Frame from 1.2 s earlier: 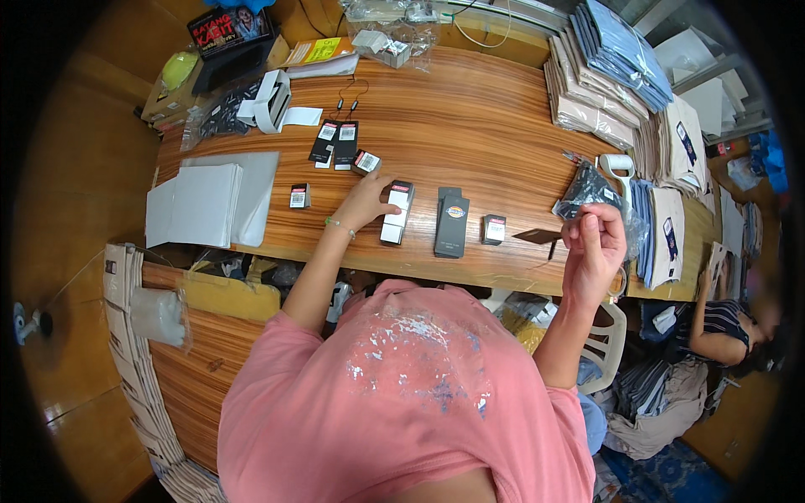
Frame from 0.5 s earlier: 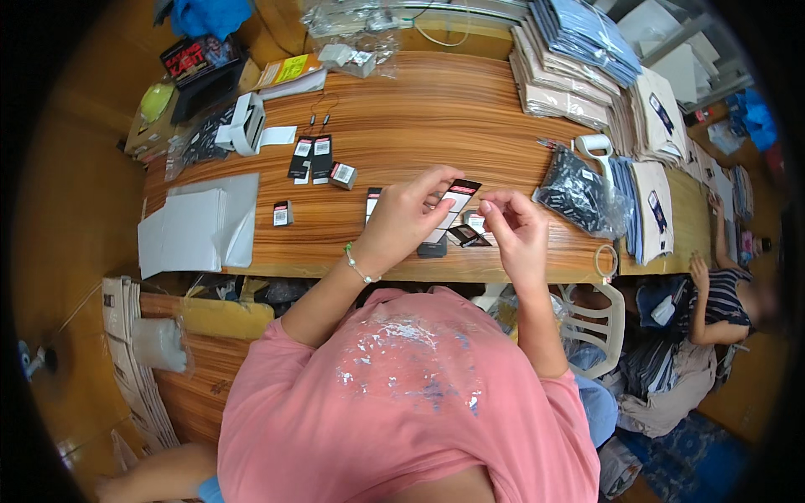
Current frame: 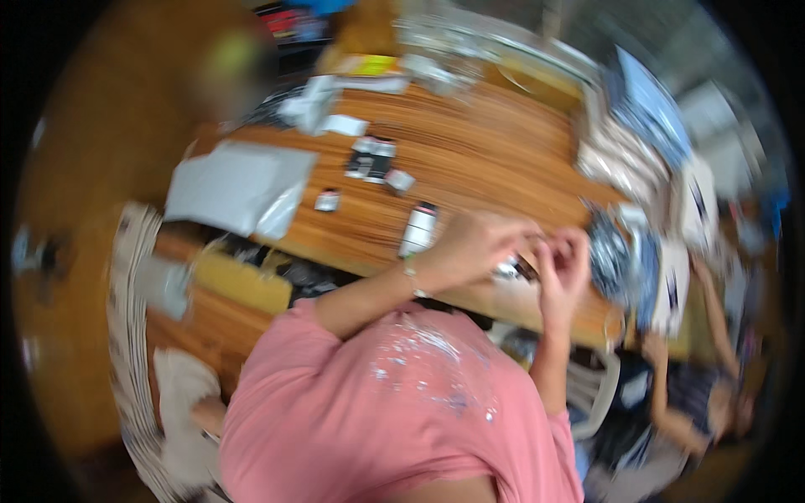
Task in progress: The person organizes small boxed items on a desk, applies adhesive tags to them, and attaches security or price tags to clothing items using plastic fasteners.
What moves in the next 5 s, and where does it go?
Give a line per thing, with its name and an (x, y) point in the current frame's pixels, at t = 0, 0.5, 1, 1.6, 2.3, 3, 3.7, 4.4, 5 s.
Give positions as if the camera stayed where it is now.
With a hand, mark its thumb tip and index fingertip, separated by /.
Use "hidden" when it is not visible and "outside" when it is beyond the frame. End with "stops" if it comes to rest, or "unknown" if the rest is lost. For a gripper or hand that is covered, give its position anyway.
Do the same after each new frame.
black hang tag with cord fastener: (522, 268) (444, 297) hidden hidden (602, 283) (602, 325) (579, 276) (584, 268) (603, 256)
white and black price tag card: hidden hidden hidden (558, 207) hidden hidden (573, 265) (585, 265) (603, 256)
left hand: (525, 249)/(536, 235) (442, 263)/(447, 246) (502, 258)/(510, 243) (565, 278)/(582, 275) (622, 254)/(635, 253) (622, 297)/(630, 282) (574, 237)/(572, 246) (580, 239)/(579, 219) (592, 256)/(588, 230)
right hand: (542, 246)/(558, 237) (454, 225)/(462, 195) (521, 221)/(513, 205) (583, 264)/(578, 263) (705, 278)/(696, 274) (682, 269)/(675, 265) (654, 190)/(645, 186) (661, 195)/(652, 189) (684, 232)/(676, 224)

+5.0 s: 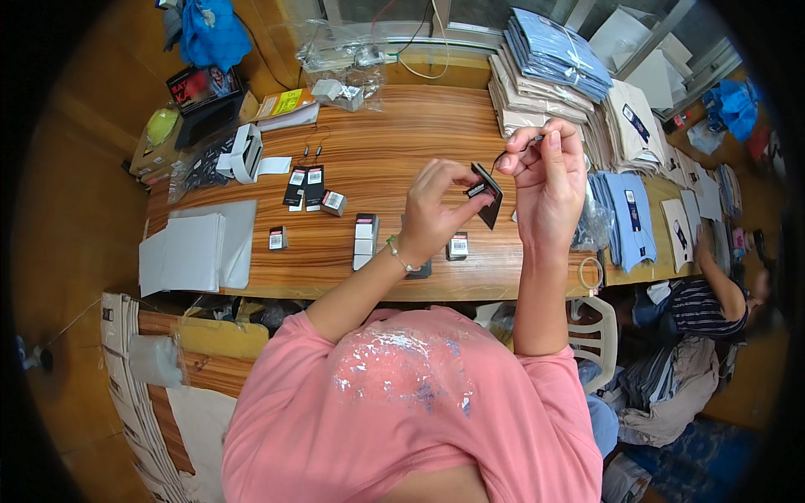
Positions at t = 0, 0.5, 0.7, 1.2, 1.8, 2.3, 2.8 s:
black hang tag with cord fastener: (488, 195) (482, 178) (475, 165) (450, 171) (447, 141) (465, 166) (474, 141)
white and black price tag card: (488, 195) (482, 180) (476, 167) (461, 173) (448, 142) (478, 190) (488, 151)
left hand: (489, 200)/(471, 178) (476, 171)/(477, 148) (467, 158)/(470, 136) (439, 137)/(446, 123) (429, 121)/(427, 109) (450, 126)/(451, 106) (418, 102)/(415, 93)
right hand: (557, 133)/(546, 130) (600, 163)/(591, 157) (586, 155)/(577, 147) (531, 135)/(522, 110) (528, 150)/(521, 136) (500, 147)/(500, 131) (553, 136)/(548, 127)

